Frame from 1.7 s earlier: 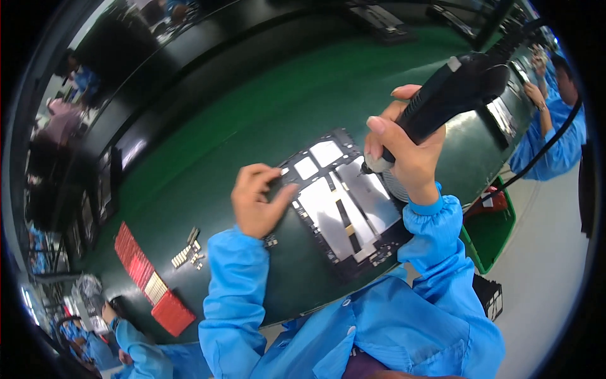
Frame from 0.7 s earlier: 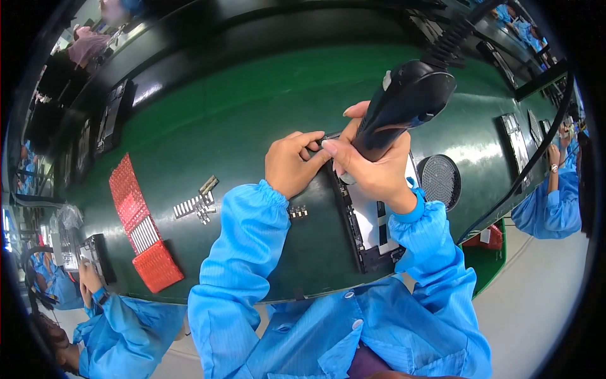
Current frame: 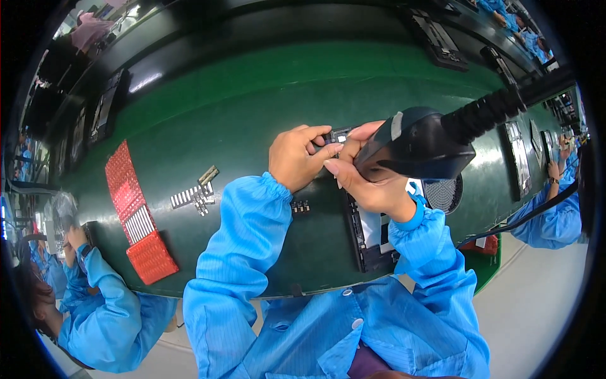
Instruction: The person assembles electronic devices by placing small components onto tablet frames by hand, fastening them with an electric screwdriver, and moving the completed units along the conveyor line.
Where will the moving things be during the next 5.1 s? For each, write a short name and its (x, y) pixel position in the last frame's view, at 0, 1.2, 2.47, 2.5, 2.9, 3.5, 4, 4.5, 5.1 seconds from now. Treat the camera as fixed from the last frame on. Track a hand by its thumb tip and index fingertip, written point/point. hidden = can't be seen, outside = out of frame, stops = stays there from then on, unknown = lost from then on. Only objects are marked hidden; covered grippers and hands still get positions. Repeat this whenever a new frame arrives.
black electric screwdriver: (409, 147) (452, 148) (466, 154) (468, 154) (434, 149) (387, 149) (393, 141) (455, 128) (504, 159)
black and silver tablet frame: (374, 204) (314, 34) (289, 36) stops
black and silver tablet frame: (437, 40) (437, 40) (437, 40) (437, 40) (437, 40) (437, 40) (397, 24) (413, 93) (384, 176)
strip of small metal components: (300, 207) (300, 207) (288, 196) (291, 196) stops
left hand: (338, 151)/(328, 131) (276, 82)/(277, 61) (273, 199)/(268, 193) (274, 199)/(269, 192) (246, 177)/(246, 170) (360, 71)/(365, 66) (362, 39)/(379, 22) (343, 156)/(369, 133) (354, 253)/(364, 242)
right hand: (331, 165)/(349, 130) (411, 152)/(426, 138) (416, 160)/(438, 132) (417, 160)/(439, 133) (407, 156)/(422, 136) (392, 177)/(398, 145) (397, 170)/(402, 143) (447, 149)/(461, 123) (470, 155)/(482, 143)

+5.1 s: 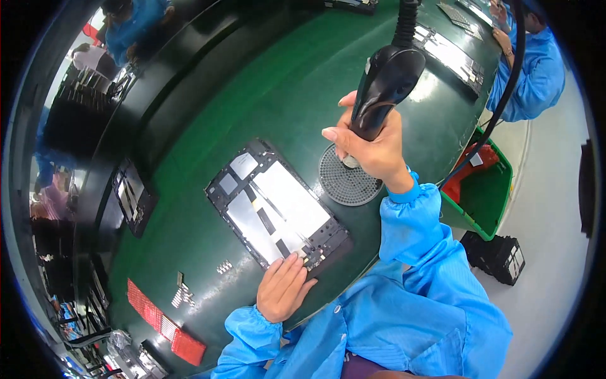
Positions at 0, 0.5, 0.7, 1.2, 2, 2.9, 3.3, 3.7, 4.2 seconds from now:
black electric screwdriver: (383, 93) (366, 96) (364, 97) (384, 97) (387, 97) (257, 153) (209, 170) (202, 176) (204, 176)
black and silver tablet frame: (276, 210) (279, 209) (278, 209) (277, 219) (277, 219) (275, 222) stops
left hand: (308, 280)/(303, 270) (312, 278)/(308, 273) (314, 280)/(310, 272) (206, 165)/(195, 155) (210, 157)/(215, 161) (246, 224)/(247, 222) (247, 219)/(244, 217) stops
right hand: (328, 133)/(341, 103) (318, 135)/(331, 106) (318, 137)/(329, 107) (329, 133)/(342, 102) (333, 126)/(345, 95) (227, 210)/(223, 160) (195, 226)/(188, 192) (193, 226)/(181, 197) (197, 226)/(184, 199)

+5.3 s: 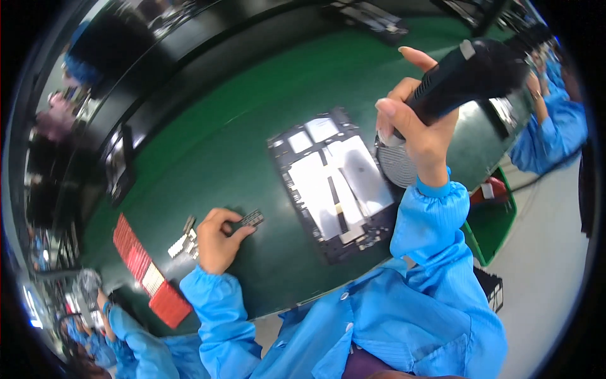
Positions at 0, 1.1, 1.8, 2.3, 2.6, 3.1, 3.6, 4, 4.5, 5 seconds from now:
black electric screwdriver: (454, 85) (436, 103) (425, 84) (297, 93) (296, 96) (298, 109) (434, 85) (426, 99) (347, 139) (314, 147)
black and silver tablet frame: (333, 185) (333, 185) (333, 185) (333, 185) (333, 185) (333, 185) (331, 187) (305, 151) (215, 72) (216, 77)
black and silver tablet frame: (369, 17) (369, 17) (369, 17) (369, 17) (369, 17) (369, 17) (369, 17) (369, 17) (369, 17) (336, 26)
left hand: (249, 230)/(237, 218) (227, 221)/(223, 220) (274, 195)/(276, 190) (265, 192)/(261, 171) (267, 194)/(250, 167) (269, 197)/(252, 168) (312, 223)/(294, 189) (326, 219)/(324, 191) (217, 115)/(209, 101) (331, 74)/(307, 47)
right hand: (380, 104)/(399, 56) (394, 121)/(406, 101) (348, 121)/(360, 85) (251, 148)/(256, 114) (253, 149)/(257, 118) (253, 165)/(253, 133) (363, 100)/(380, 67) (369, 119)/(382, 91) (332, 163)/(340, 138) (325, 170)/(327, 138)

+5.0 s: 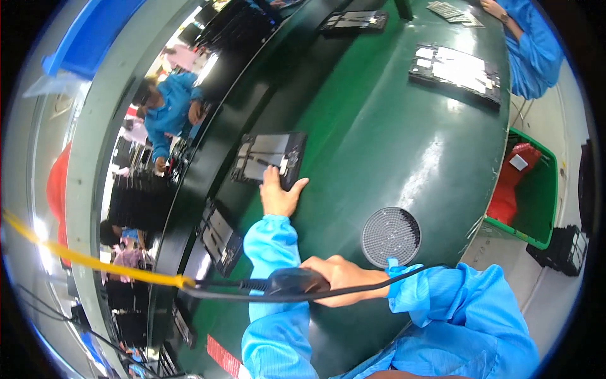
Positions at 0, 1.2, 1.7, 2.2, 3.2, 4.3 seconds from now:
black electric screwdriver: (294, 283) (383, 163) (390, 169) (382, 171) (359, 235) (256, 259)
black and silver tablet frame: (270, 158) (334, 273) (348, 266) (347, 265) (375, 242) (384, 243)
left hand: (305, 181)/(274, 168) (353, 330)/(340, 313) (370, 329)/(377, 316) (363, 328)/(364, 325) (310, 286)/(306, 283) (327, 297)/(313, 290)
right hand: (309, 295)/(301, 271) (344, 217)/(345, 173) (354, 212)/(361, 185) (351, 214)/(357, 188) (327, 257)/(324, 224) (258, 290)/(249, 272)

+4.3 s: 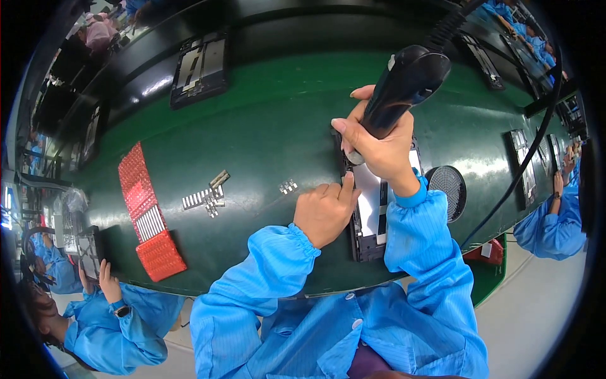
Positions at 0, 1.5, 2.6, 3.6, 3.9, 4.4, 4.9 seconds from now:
black electric screwdriver: (398, 95) (515, 160) (516, 154) (409, 104) (407, 122) (419, 125) (495, 146)
black and silver tablet frame: (379, 194) (403, 183) (406, 184) (376, 191) (374, 192) (378, 192) (387, 184)
left hand: (354, 194)/(350, 176) (345, 195)/(346, 178) (338, 194)/(342, 178) (362, 208)/(362, 194) (363, 208)/(362, 194) (362, 208)/(362, 193) (382, 257)/(389, 239)
right hand: (340, 122)/(353, 95) (482, 147)/(497, 140) (476, 140)/(491, 130) (342, 136)/(357, 109) (334, 152)/(351, 121) (344, 150)/(362, 117) (446, 142)/(467, 121)

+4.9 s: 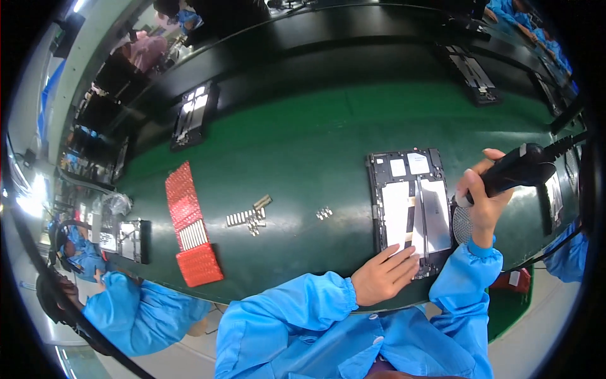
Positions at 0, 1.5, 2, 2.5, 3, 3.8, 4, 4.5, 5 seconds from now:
black electric screwdriver: (511, 171) (463, 174) (467, 179) (462, 181) (424, 180) (416, 171) (426, 165) (509, 159) (523, 177)
black and silver tablet frame: (410, 213) (322, 90) stops
black and silver tablet frame: (472, 74) (472, 74) (472, 74) (472, 74) (472, 74) (463, 83) (459, 77) (461, 179) (426, 217)
strip of small metal components: (324, 213) (324, 222) (328, 224) (328, 222) hidden hidden hidden hidden (331, 223)
left hand: (406, 282)/(414, 265) (316, 230)/(308, 217) (318, 226)/(314, 221) (311, 216)/(307, 214) (367, 160)/(375, 158) (414, 98)/(423, 76) (405, 86)/(409, 67) (370, 227)/(389, 204) (371, 285)/(392, 271)
right hand: (465, 172)/(485, 148) (425, 187)/(439, 162) (428, 190)/(443, 167) (424, 191)/(437, 172) (421, 197)/(432, 175) (419, 199)/(426, 175) (427, 195)/(434, 172) (486, 180)/(500, 163) (491, 176)/(503, 165)

